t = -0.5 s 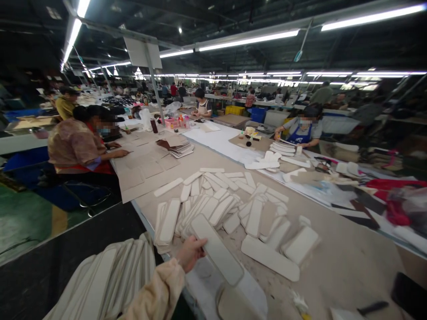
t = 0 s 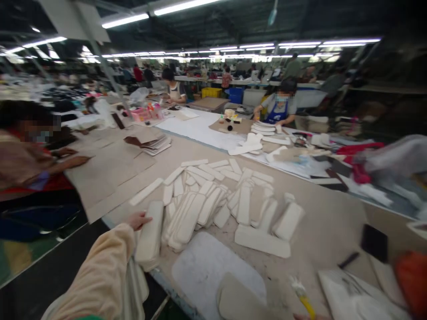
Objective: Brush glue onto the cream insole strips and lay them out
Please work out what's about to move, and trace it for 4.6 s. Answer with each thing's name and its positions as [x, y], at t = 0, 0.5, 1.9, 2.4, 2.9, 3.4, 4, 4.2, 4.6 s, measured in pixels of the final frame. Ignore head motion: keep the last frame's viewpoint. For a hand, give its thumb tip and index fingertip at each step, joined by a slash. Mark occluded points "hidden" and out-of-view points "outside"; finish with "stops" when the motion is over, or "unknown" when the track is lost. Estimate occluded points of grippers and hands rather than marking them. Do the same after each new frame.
layered cream insole strip: [150, 231] [160, 222] [158, 228] stops
beige insole strip: [242, 300] [242, 300] [248, 300] [251, 302] [250, 304] [248, 304] [253, 308] [253, 310] [250, 306]
left hand: [150, 207]/[150, 210] [170, 205]/[166, 207] [227, 294]/[224, 279] [224, 289]/[221, 290] [224, 287]/[222, 292] [221, 288]/[222, 293] [224, 290]/[223, 296] [225, 290]/[223, 296] [224, 295]/[224, 297]

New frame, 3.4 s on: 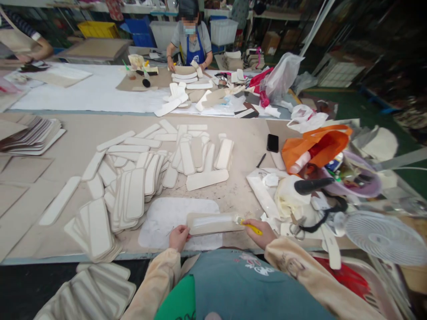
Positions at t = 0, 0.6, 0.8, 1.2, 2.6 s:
yellow-handled glue brush: [249, 226] [210, 230] [225, 228] [253, 230] [216, 228]
right hand: [248, 228]/[242, 224] [209, 234]/[203, 232] [223, 230]/[218, 229] [250, 232]/[244, 228] [215, 230]/[210, 227]

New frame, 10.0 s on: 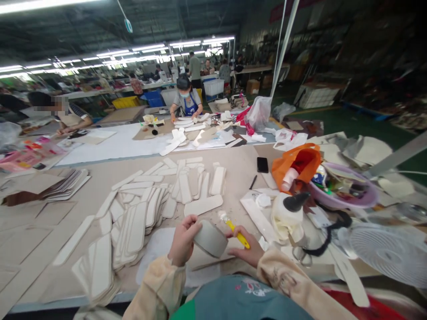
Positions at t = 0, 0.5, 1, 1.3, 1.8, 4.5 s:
yellow-handled glue brush: [236, 232] [246, 235] [253, 236] [252, 237] [248, 235] [228, 211]
beige insole strip: [210, 238] [217, 236] [217, 238] [217, 239] [214, 239] [198, 188]
thin white insert strip: [210, 238] [217, 239] [216, 241] [214, 244] [210, 243] [196, 186]
left hand: [203, 223]/[199, 224] [189, 215]/[188, 211] [191, 221]/[187, 217] [190, 223]/[186, 220] [185, 226]/[185, 218] [196, 182]/[198, 184]
right hand: [230, 252]/[236, 239] [237, 247]/[246, 241] [244, 247]/[252, 243] [244, 248]/[252, 244] [240, 245]/[249, 240] [220, 215]/[227, 217]

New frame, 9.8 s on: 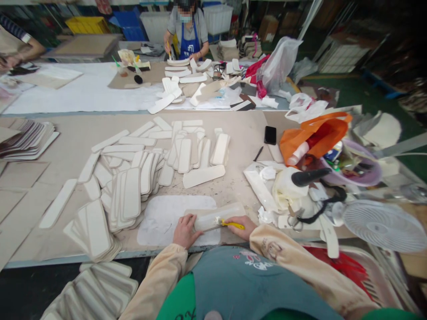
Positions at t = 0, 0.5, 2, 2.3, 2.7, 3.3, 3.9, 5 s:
yellow-handled glue brush: [231, 224] [250, 221] [211, 226] [225, 220] [221, 221] [243, 222] [256, 219] [253, 214]
beige insole strip: [215, 218] [216, 218] [213, 218] [213, 217] [215, 218] [217, 219] [217, 219] [225, 212]
right hand: [230, 227]/[224, 224] [247, 224]/[241, 220] [211, 230]/[206, 226] [223, 224]/[219, 221] [219, 224]/[216, 220] [242, 225]/[238, 221] [253, 221]/[248, 218] [251, 217]/[247, 211]

